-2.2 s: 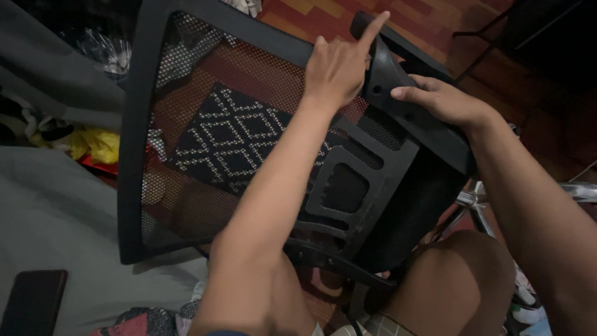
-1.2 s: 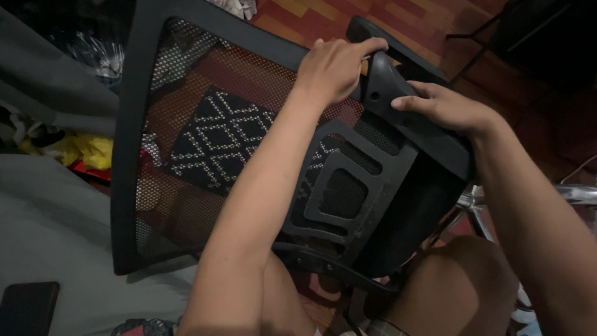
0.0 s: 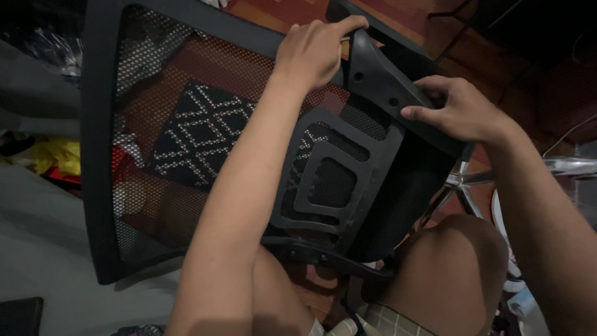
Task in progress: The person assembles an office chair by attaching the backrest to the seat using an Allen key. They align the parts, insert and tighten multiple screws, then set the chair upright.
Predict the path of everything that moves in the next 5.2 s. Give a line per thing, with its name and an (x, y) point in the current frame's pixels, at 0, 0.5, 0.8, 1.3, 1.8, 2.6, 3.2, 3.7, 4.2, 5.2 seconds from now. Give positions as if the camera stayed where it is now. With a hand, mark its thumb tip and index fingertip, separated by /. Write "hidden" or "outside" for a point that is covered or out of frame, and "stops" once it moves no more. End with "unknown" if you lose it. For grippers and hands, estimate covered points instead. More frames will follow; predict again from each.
left hand: (331, 38)/(360, 19) (335, 40)/(359, 21) (336, 44)/(358, 17) (335, 43)/(359, 11) (342, 38)/(356, 21) (321, 33)/(358, 3) (318, 29)/outside (328, 27)/(351, 9) (338, 29)/(352, 11) (337, 31)/(356, 11)
right hand: (404, 114)/(413, 92) (402, 117)/(411, 96) (401, 114)/(410, 87) (403, 104)/(411, 83) (401, 111)/(406, 92) (408, 108)/(410, 86) (406, 109)/(409, 86) (402, 115)/(405, 94) (437, 76)/(435, 43) (372, 78)/(369, 73)

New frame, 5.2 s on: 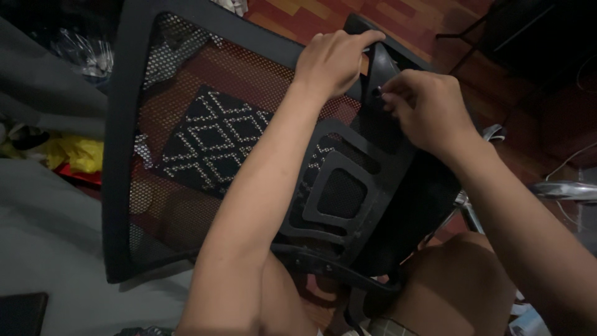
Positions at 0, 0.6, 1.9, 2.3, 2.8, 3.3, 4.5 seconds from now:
silver Allen key: (366, 50) (364, 50) (364, 52) (361, 51) (357, 48) (351, 47) (355, 79)
left hand: (357, 48)/(377, 31) (357, 50)/(377, 32) (347, 60)/(377, 32) (349, 53)/(377, 29) (345, 47)/(361, 17) (338, 45)/(343, 32) (354, 80)/(346, 69)
right hand: (389, 95)/(387, 90) (382, 96)/(379, 91) (372, 107)/(391, 73) (376, 102)/(391, 70) (373, 98)/(379, 86) (380, 95)/(383, 83) (381, 93)/(378, 80)

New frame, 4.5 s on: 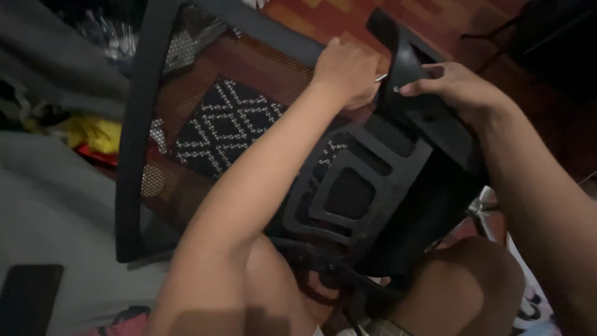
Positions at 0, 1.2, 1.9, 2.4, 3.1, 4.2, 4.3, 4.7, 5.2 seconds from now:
black mesh chair backrest: (257, 140) (260, 149) (262, 147) (264, 149) (260, 146) (261, 145) (259, 146) (262, 147) (271, 160)
black office chair seat with armrests and chrome base: (435, 190) (431, 192) (431, 194) (432, 195) (426, 193) (429, 195) (428, 195) (430, 196) (424, 200)
silver Allen key: (380, 78) (374, 77) (377, 78) (384, 60) (384, 54) (386, 56) (383, 58) (383, 60) (388, 97)
small dark screw: (396, 90) (390, 91) hidden hidden hidden hidden hidden hidden (385, 99)
left hand: (378, 79)/(371, 68) (376, 86)/(364, 65) (376, 84)/(368, 69) (372, 69)/(378, 71) (360, 64)/(365, 64) (368, 60)/(370, 61) (363, 63)/(367, 65) (366, 62)/(366, 63) (380, 99)/(381, 105)
right hand: (406, 94)/(403, 80) (400, 96)/(417, 72) (397, 97)/(408, 84) (394, 104)/(407, 89) (390, 102)/(403, 92) (393, 101)/(400, 91) (394, 100)/(399, 97) stops

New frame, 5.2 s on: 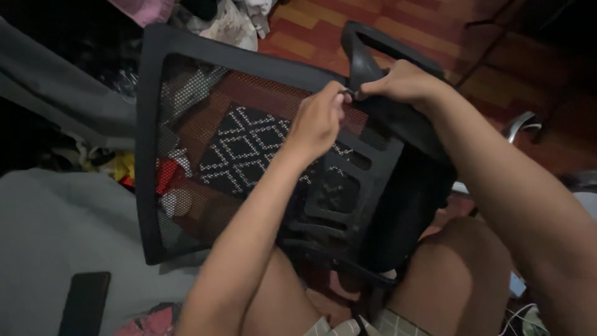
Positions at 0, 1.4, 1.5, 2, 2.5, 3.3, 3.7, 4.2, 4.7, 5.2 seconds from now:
silver Allen key: (346, 91) (334, 78) (335, 78) (341, 83) (346, 87) (351, 94) stops
left hand: (338, 94)/(343, 100) (341, 81)/(340, 80) (342, 82)/(342, 82) (349, 90)/(346, 83) (353, 95)/(351, 89) (359, 91)/(340, 92) (351, 105)/(343, 103) (362, 92)/(349, 97) (346, 90)/(352, 110) (349, 92)/(349, 85)
right hand: (361, 93)/(371, 93) (365, 98)/(369, 89) (366, 98)/(368, 91) (362, 98)/(366, 92) (362, 101)/(367, 94) (360, 101)/(365, 95) (362, 104)/(369, 96) (359, 105)/(370, 98) (363, 103)/(369, 96) (357, 102)/(365, 94)

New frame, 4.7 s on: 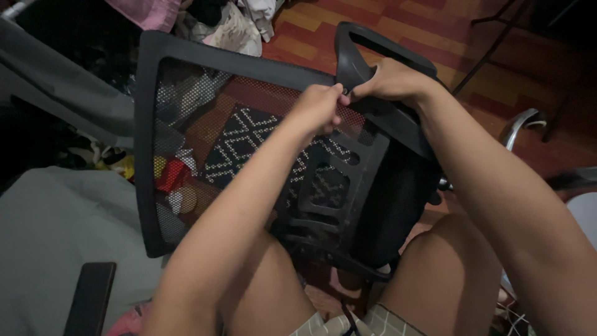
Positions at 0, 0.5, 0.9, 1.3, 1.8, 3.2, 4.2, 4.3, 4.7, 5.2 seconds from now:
left hand: (338, 86)/(344, 107) (341, 89)/(340, 81) (342, 92)/(335, 89) (332, 98)/(336, 94) (348, 89)/(344, 78) (342, 93)/(344, 87) (343, 90)/(339, 89) (339, 99)/(336, 94) (362, 95)/(323, 114) (341, 98)/(336, 99)

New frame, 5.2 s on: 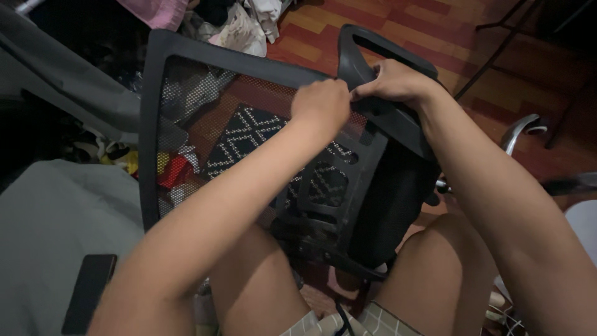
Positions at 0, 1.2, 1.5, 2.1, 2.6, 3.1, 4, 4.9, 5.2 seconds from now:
black mesh chair backrest: (262, 158) (262, 161) (265, 161) (263, 162) (261, 160) (257, 152) (251, 156) stops
left hand: (343, 97)/(337, 98) (352, 83)/(347, 90) (352, 79)/(344, 95) (355, 84)/(342, 93) (352, 78)/(345, 93) (362, 59)/(333, 78) (357, 71)/(351, 51) (357, 59)/(347, 49) (356, 57)/(348, 46)
right hand: (354, 100)/(365, 88) (354, 98)/(365, 89) (357, 97)/(364, 90) (355, 100)/(364, 90) (354, 103)/(363, 83) (354, 100)/(361, 87) (352, 92)/(337, 79) (343, 97)/(365, 97) (337, 82)/(345, 104)

